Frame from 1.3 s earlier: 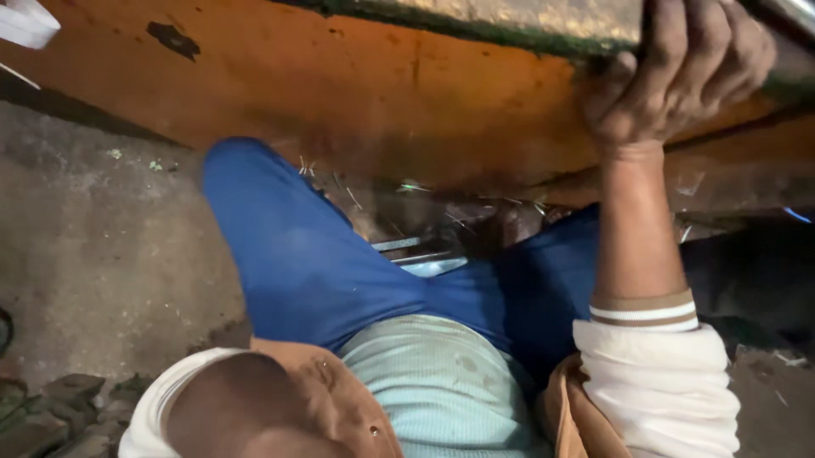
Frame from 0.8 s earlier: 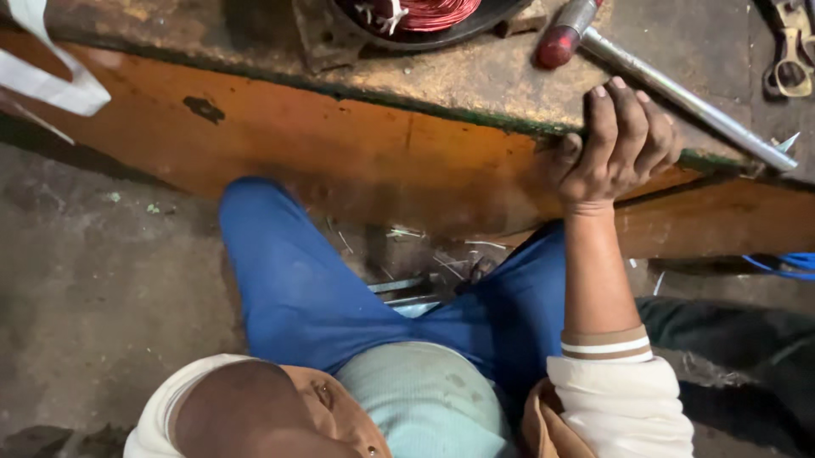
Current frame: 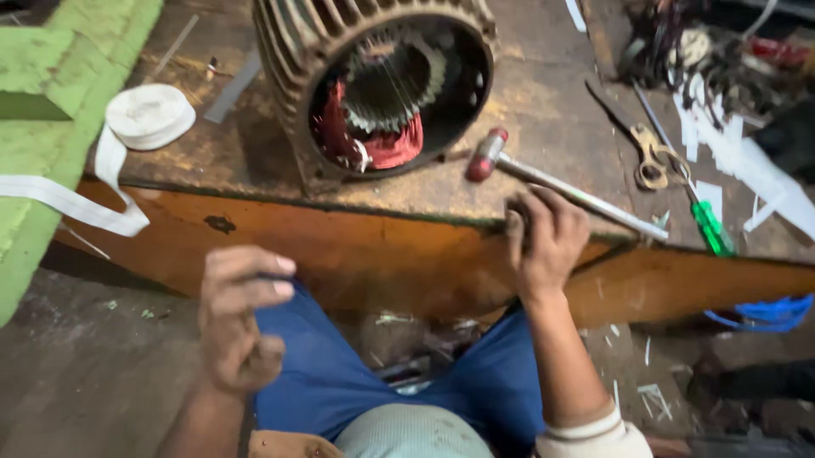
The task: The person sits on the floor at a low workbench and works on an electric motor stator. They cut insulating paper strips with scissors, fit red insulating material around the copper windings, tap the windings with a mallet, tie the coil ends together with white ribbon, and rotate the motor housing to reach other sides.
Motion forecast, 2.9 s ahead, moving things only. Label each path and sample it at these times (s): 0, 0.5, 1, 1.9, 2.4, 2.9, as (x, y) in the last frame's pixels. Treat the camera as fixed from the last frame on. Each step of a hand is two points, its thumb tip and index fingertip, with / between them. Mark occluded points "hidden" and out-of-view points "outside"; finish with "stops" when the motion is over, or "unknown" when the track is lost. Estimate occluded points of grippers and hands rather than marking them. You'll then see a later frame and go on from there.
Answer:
ribbed motor stator with copper windings: (376, 76) (376, 56) (378, 70) (361, 25) (347, 19) (381, 6)
red-headed mallet with metal handle: (564, 190) (611, 187) (622, 190) stops
left hand: (279, 337)/(278, 282) outside outside outside outside unknown
right hand: (514, 209)/(528, 188) (591, 171)/(601, 171) (337, 192)/(379, 114) (324, 98)/(429, 42) (282, 139)/(338, 60) (318, 73)/(366, 46)

